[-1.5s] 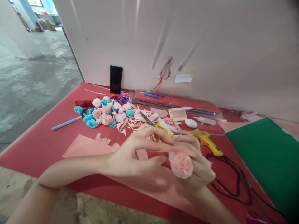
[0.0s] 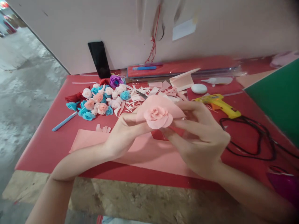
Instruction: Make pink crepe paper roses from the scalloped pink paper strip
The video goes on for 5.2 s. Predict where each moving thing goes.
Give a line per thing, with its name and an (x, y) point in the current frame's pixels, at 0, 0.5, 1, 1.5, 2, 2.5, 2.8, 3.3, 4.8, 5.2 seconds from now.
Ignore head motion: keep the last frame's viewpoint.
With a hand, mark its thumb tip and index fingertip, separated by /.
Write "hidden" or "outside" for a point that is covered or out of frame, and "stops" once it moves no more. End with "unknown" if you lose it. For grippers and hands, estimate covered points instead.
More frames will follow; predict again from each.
pink crepe paper rose: (158, 116) (160, 119) (167, 107) (172, 108) (170, 116) (164, 117) (162, 115) (167, 119) (164, 134) (168, 144)
pink crepe paper petal piece: (160, 103) (160, 105) (151, 113) (160, 123) (167, 139) (166, 138) (165, 132) (165, 131) (155, 157) hidden
left hand: (161, 123)/(161, 125) (162, 125)/(158, 134) (161, 117)/(157, 130) (160, 119)/(165, 117) (171, 132)/(163, 127) (165, 128)/(158, 132) (162, 124)/(154, 132) (165, 129)/(160, 131) (150, 134)/(155, 146) unknown
right hand: (157, 122)/(160, 125) (159, 123)/(161, 123) (158, 119)/(160, 126) (159, 124)/(179, 137) (157, 132)/(163, 136) (154, 135)/(155, 136) (149, 134)/(169, 143) (160, 129)/(166, 145) unknown

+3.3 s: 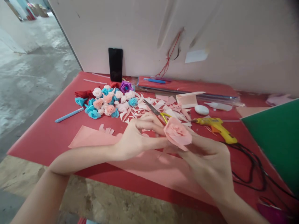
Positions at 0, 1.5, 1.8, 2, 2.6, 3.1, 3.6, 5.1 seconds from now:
pink crepe paper rose: (178, 133) (181, 146) (181, 156) (181, 159) (181, 172) (179, 171) (179, 180) (164, 166)
pink crepe paper petal piece: (175, 143) (169, 166) hidden hidden hidden hidden hidden hidden
left hand: (176, 142)/(171, 143) (168, 144)/(169, 156) unknown

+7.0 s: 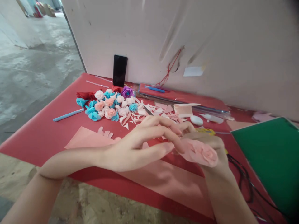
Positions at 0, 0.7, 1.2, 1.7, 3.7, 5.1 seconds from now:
pink crepe paper rose: (204, 154) (185, 144) (181, 145) (181, 145) (181, 150) (195, 171)
left hand: (172, 143)/(181, 157) (169, 149)/(181, 138) unknown
right hand: (185, 149)/(188, 153) (170, 152)/(168, 143) (163, 155)/(165, 149) (161, 153)/(163, 150) (176, 154)/(184, 172) (177, 160)/(178, 170)

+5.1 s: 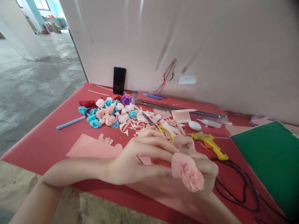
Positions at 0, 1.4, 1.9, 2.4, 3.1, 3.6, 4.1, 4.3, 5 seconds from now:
pink crepe paper rose: (190, 174) (155, 161) (150, 162) (147, 156) (150, 166) (147, 156) (147, 160) (148, 162) (148, 156)
left hand: (182, 174)/(179, 170) (162, 174)/(175, 148) (151, 168)/(176, 162) (153, 163)/(173, 156) (154, 169)/(177, 169) (153, 159)/(169, 155) (153, 162)/(176, 165) (150, 165)/(176, 166) (153, 158)/(172, 149)
right hand: (173, 164)/(176, 175) (171, 164)/(170, 185) (170, 166)/(157, 172) (168, 166)/(153, 164) (170, 165)/(157, 176) (166, 164)/(153, 163) (166, 164)/(154, 168) (168, 161)/(157, 171) (168, 156)/(154, 160)

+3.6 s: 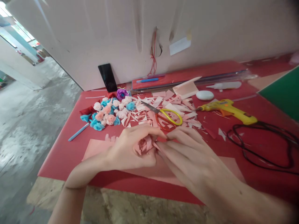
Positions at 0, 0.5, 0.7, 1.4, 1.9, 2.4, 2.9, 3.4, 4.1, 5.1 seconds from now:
pink crepe paper rose: (144, 146) (145, 150) (145, 152) (146, 145) (148, 148) (150, 139) (150, 134) (154, 129) (154, 121) (157, 120)
left hand: (151, 148)/(165, 140) (151, 151)/(172, 148) (149, 154)/(173, 149) (152, 146)/(167, 133) (150, 153)/(170, 138) (150, 148)/(162, 125) (157, 140)/(159, 118) (161, 139)/(157, 116) (157, 129)/(150, 114) (160, 128)/(161, 128)
right hand: (166, 150)/(154, 151) (166, 149)/(156, 155) (166, 146)/(157, 159) (166, 141)/(155, 148) (165, 145)/(168, 164) (166, 144)/(168, 159) (167, 138)/(159, 144) (166, 133)/(162, 146) (158, 129)/(157, 142) (158, 129)/(150, 140)

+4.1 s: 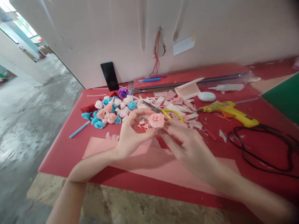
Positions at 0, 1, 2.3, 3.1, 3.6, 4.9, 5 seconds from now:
left hand: (159, 128)/(153, 114) (162, 127)/(163, 127) (164, 132)/(164, 135) (164, 133)/(160, 131) (164, 133)/(161, 141) (163, 129)/(156, 130) (162, 130)/(156, 132)
right hand: (160, 128)/(158, 141) (160, 129)/(152, 139) (156, 135)/(153, 151) (162, 131)/(152, 133) (158, 134)/(154, 150) (160, 130)/(150, 136) (160, 130)/(150, 135)

